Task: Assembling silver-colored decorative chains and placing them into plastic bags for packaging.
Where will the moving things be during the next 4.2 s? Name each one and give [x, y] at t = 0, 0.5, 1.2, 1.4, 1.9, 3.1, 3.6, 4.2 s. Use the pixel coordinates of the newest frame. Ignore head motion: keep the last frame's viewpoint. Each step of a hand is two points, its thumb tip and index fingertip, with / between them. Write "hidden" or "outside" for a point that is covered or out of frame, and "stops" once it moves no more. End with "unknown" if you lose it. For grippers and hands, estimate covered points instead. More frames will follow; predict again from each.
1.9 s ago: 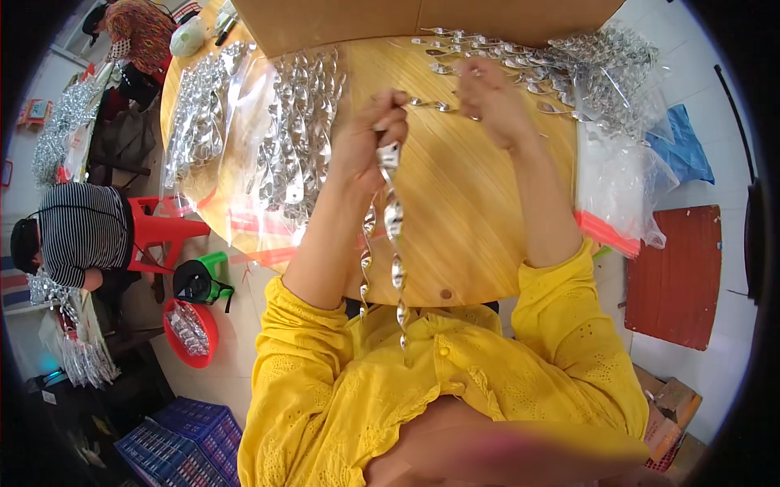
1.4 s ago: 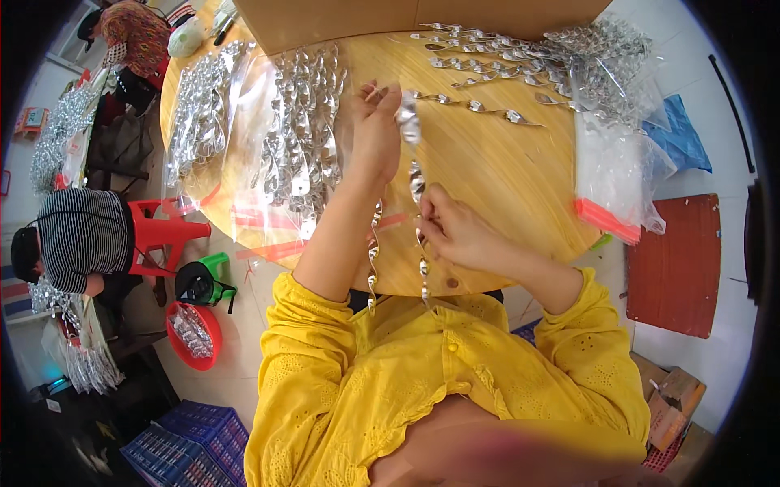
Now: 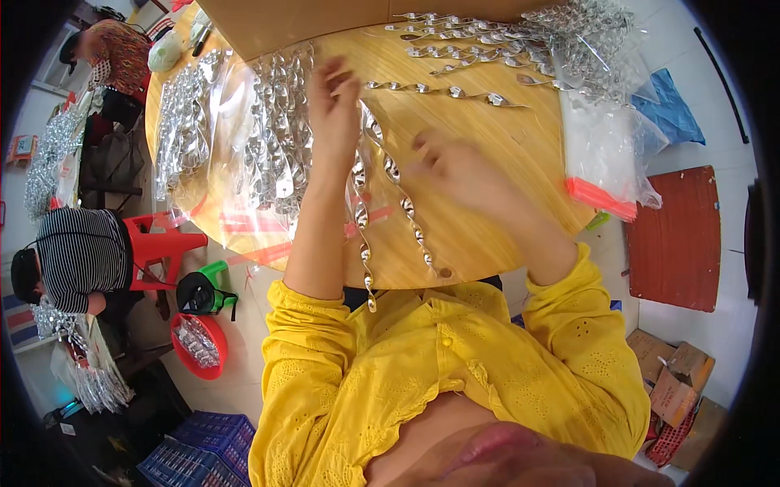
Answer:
twisted silver metal strip: [448, 91] [449, 72] [453, 139] [401, 165] [403, 167] [416, 178] [417, 179] [425, 177]
left hand: [358, 84]/[343, 66] [432, 160]/[421, 156] [463, 149]/[471, 134] [400, 85]/[423, 90] [380, 83]/[404, 92] [431, 103]/[443, 110] [434, 106]/[444, 110] [442, 111]/[453, 112]
right hand: [429, 167]/[431, 148] [512, 100]/[511, 93] [499, 132]/[492, 124] [508, 102]/[509, 97] [506, 68]/[497, 65] [465, 112]/[462, 109] [463, 113]/[461, 110] [460, 118]/[476, 72]

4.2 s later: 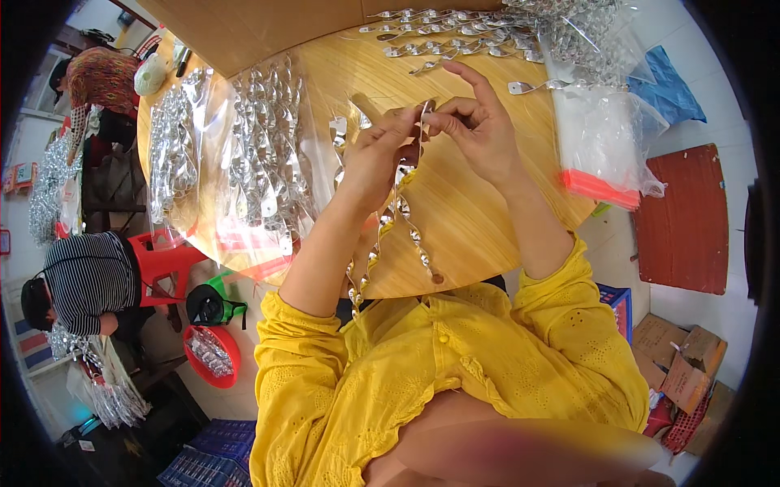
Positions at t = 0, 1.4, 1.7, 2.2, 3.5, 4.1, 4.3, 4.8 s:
twisted silver metal strip: [397, 189] [392, 216] [392, 217] [393, 219] [395, 209] [396, 210] [394, 212] [388, 217]
left hand: [416, 114]/[429, 113] [398, 106]/[403, 108] [412, 117]/[416, 127] [406, 113]/[411, 125] [387, 108]/[400, 96] [408, 118]/[420, 115] [413, 120]/[425, 120] [416, 127]/[428, 142]
right hand: [435, 120]/[448, 68] [446, 121]/[448, 110] [437, 130]/[440, 121] [423, 131]/[425, 102] [458, 111]/[479, 94] [448, 117]/[440, 111] [430, 131]/[414, 119] [436, 132]/[421, 123]

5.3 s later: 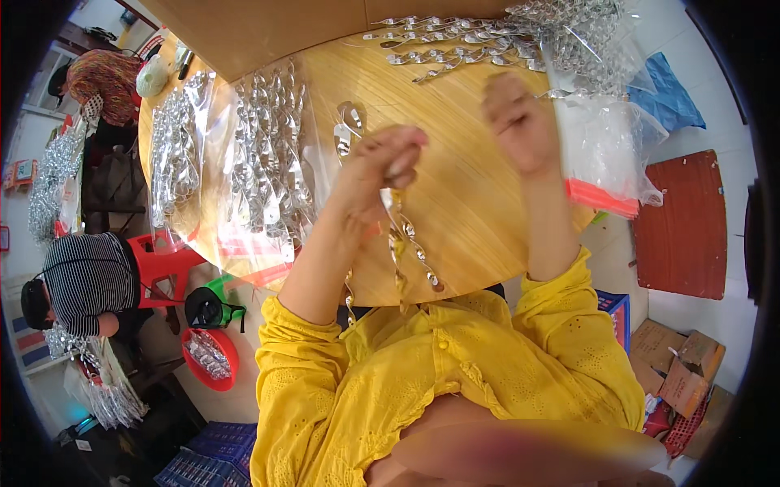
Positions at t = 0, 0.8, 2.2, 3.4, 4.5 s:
twisted silver metal strip: [394, 225] [380, 225] [379, 239] stops
twisted silver metal strip: [561, 94] [561, 94] [561, 94] [560, 97] [427, 104]
left hand: [414, 137]/[431, 151] [313, 96]/[331, 92] [396, 132]/[389, 99] [396, 132]/[394, 105] [351, 141]/[357, 125]
right hand: [514, 99]/[516, 93] [389, 226]/[401, 225] [516, 130]/[521, 124] [547, 98]/[548, 93] [480, 143]/[474, 137]

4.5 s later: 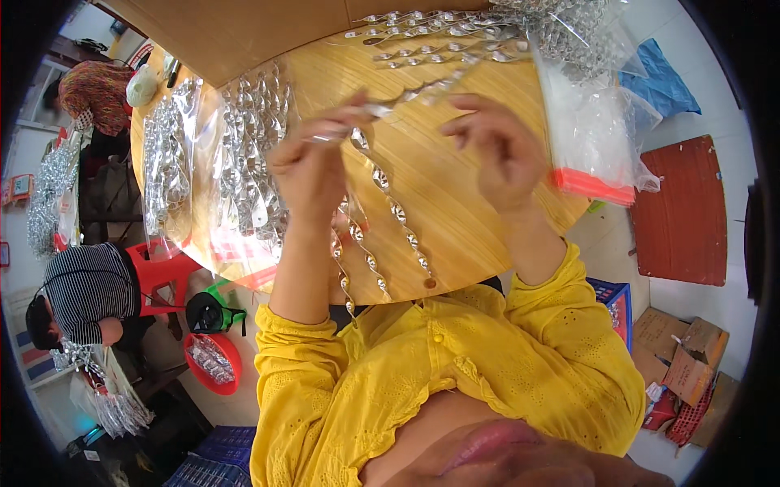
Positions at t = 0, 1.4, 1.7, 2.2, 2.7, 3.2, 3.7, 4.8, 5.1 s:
twisted silver metal strip: [402, 99] [386, 204] [386, 207] [385, 209] [396, 206] [395, 210] [390, 233] [376, 235] [374, 234]
left hand: [331, 141]/[335, 125] [384, 113]/[408, 116] [384, 115]/[407, 118] [387, 116]/[411, 117] [397, 121]/[421, 130] [395, 127]/[414, 127] [396, 125]/[406, 135] [399, 127]/[402, 134] [388, 123]/[395, 131]
right hand: [464, 136]/[458, 129] [434, 125]/[435, 118] [430, 131]/[431, 124] [431, 131]/[430, 124] [425, 138]/[431, 116] [422, 143]/[426, 118] [422, 150]/[421, 141] [424, 140]/[428, 132] [432, 133]/[434, 127]

